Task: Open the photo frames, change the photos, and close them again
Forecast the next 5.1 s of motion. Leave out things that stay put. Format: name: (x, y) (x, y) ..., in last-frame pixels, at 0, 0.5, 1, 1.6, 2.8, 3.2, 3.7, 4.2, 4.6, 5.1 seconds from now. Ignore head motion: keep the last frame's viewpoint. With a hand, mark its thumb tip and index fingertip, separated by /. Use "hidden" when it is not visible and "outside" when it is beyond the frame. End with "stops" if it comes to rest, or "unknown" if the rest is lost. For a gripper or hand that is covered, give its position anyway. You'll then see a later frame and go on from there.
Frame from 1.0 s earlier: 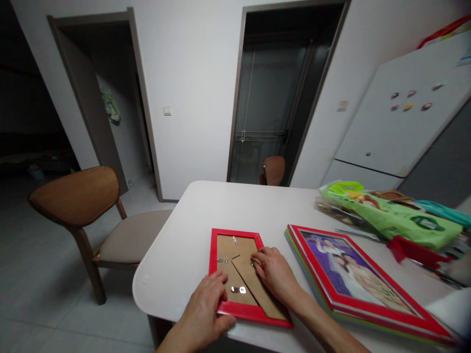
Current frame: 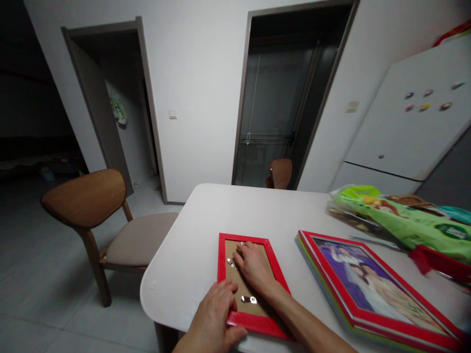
small red photo frame: (250, 280) (256, 280) (269, 285) (260, 278) (263, 279) (266, 284) (271, 285) (271, 285) (271, 285) (265, 282)
brown backing board with stand: (249, 278) (253, 276) (245, 273) (199, 276) stops
photo of couple in red dress and dark suit: hidden hidden (267, 250) (267, 250) (231, 259) (226, 273) (228, 273) (251, 265) (271, 280) (262, 278)
left hand: (243, 335)/(240, 313) (242, 334)/(242, 311) (233, 272)/(228, 261) (185, 267)/(182, 257) (222, 273)/(221, 247) (202, 293)/(205, 269) (223, 311)/(231, 275) (239, 271)/(233, 252) (250, 304)/(249, 275) (254, 322)/(257, 288)
right hand: (236, 252)/(236, 254) (251, 268)/(250, 256) (255, 277)/(247, 262) (291, 277)/(286, 256) (290, 274)/(288, 250) (295, 282)/(288, 266) (242, 268)/(236, 257) (269, 264)/(257, 255) (289, 267)/(274, 253) (277, 265)/(277, 258)

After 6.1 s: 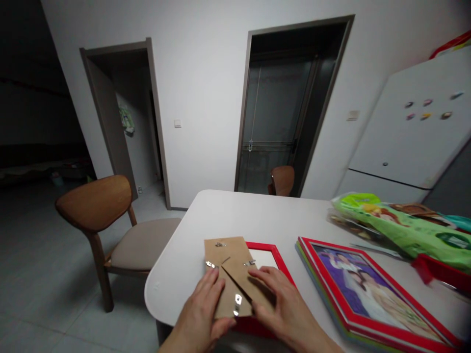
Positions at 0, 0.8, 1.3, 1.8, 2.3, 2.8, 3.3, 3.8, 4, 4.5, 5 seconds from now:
brown backing board with stand: (233, 277) (261, 283) (262, 285) stops
left hand: (226, 319)/(225, 281) (263, 335)/(257, 304) outside/(254, 309) (261, 352)/(252, 321) outside/(253, 321) outside/(253, 321) outside/(253, 323) outside/(252, 324) outside/(252, 323) (258, 351)/(251, 326) (249, 348)/(246, 324)
right hand: (259, 303)/(246, 273) (282, 291)/(274, 282) (284, 283)/(276, 281) (257, 278)/(247, 272) (246, 283)/(238, 276) (244, 281)/(240, 283) (240, 273)/(239, 283) (248, 250)/(251, 254) (252, 255)/(250, 258) (267, 321)/(257, 325) (271, 325)/(255, 327)

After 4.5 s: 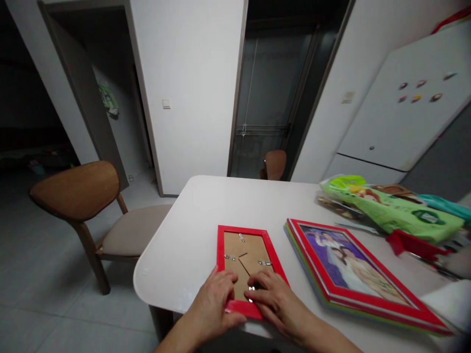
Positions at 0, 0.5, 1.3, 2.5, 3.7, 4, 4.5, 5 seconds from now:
small red photo frame: (249, 270) (248, 269) (294, 252) (261, 212) (259, 211) (259, 211) (257, 222) (290, 306)
brown backing board with stand: (248, 266) (248, 266) (289, 247) hidden hidden hidden hidden (291, 303)
photo of couple in red dress and dark suit: hidden hidden hidden (263, 211) (260, 206) (260, 206) (258, 221) hidden
stack of frames with purple wedding photo on top: (350, 266) (350, 266) (350, 266) (256, 230) (253, 209) stops
right hand: (254, 299)/(245, 302) (258, 301)/(243, 304) (294, 269)/(269, 260) (284, 219)/(280, 217) (292, 187)/(286, 218) (279, 194)/(270, 224) (257, 253)/(254, 242) (324, 278)/(302, 259)

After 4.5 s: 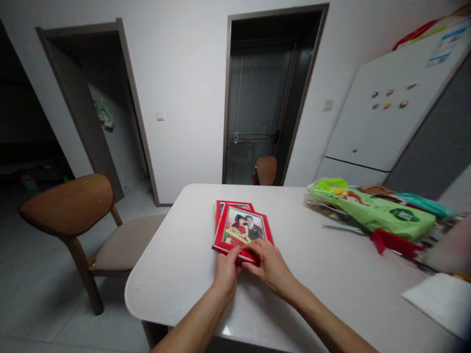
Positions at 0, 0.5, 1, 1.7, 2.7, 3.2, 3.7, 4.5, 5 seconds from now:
small red photo frame: (244, 229) (273, 310) (248, 290) (249, 288) (246, 286) (247, 288) (250, 288) (263, 298) (261, 295)
brown backing board with stand: hidden (272, 306) (247, 288) (246, 283) (246, 283) (247, 284) (246, 278) (190, 282) (183, 280)
photo of couple in red dress and dark suit: (244, 228) hidden hidden hidden hidden hidden hidden (262, 298) (244, 272)
left hand: (242, 243)/(244, 242) outside/(314, 349) (280, 344)/(289, 326) (224, 287)/(219, 263) (223, 286)/(218, 263) (223, 287)/(219, 264) (229, 274)/(225, 263) (186, 272)/(182, 255) (263, 286)/(249, 245)
right hand: (245, 260)/(242, 248) (303, 280)/(286, 263) (275, 284)/(267, 266) (239, 251)/(236, 250) (254, 319)/(242, 316) (251, 308)/(242, 301) (252, 285)/(242, 267) (286, 285)/(283, 262) (277, 273)/(282, 253)

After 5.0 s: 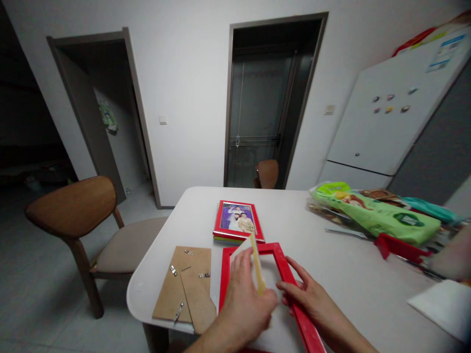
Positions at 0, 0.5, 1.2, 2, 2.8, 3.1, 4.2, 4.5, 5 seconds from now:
brown backing board with stand: (188, 283) (188, 283) (188, 283) (188, 283) (188, 283) (188, 285) (272, 291) (284, 285) (302, 283)
photo of couple in red dress and dark suit: (247, 275) (228, 294) (229, 290) (273, 302) (261, 298) (260, 293) (238, 274) (255, 289) (268, 296)
left hand: (265, 289)/(251, 248) (201, 289)/(194, 259) (239, 352)/(239, 294) (245, 329)/(244, 293) (251, 349)/(249, 306) (182, 334)/(186, 288) (257, 324)/(238, 277) outside/(264, 301) (240, 285)/(252, 277)
right hand: (280, 277)/(284, 257) (291, 284)/(285, 271) (241, 279)/(233, 273) (283, 278)/(272, 265) (274, 278)/(270, 262) (241, 287)/(236, 273) (302, 324)/(286, 298) (317, 314)/(304, 291) (343, 317)/(326, 292)

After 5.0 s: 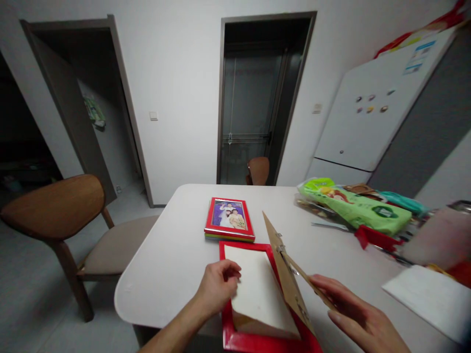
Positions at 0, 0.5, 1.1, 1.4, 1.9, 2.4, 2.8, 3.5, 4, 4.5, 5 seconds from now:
brown backing board with stand: (287, 276) (276, 290) (253, 289) (251, 286) (255, 286) (251, 287) stops
photo of couple in red dress and dark suit: (256, 289) (243, 278) hidden hidden hidden hidden hidden hidden hidden hidden hidden
left hand: (230, 281)/(242, 272) (239, 304)/(256, 294) outside/(253, 316) outside/(251, 324) outside/(246, 329) outside/(246, 329) outside/(246, 325) outside/(244, 328) outside/(246, 326) outside/(245, 327) outside/(242, 332)
right hand: (324, 306)/(310, 283) (309, 318)/(293, 296) (282, 322)/(265, 295) (275, 314)/(262, 289) (276, 279)/(267, 276) (275, 285)/(264, 272) (236, 277)/(227, 276) (252, 255)/(245, 251) (245, 254)/(239, 253) (242, 246)/(244, 250) (260, 310)/(254, 310)

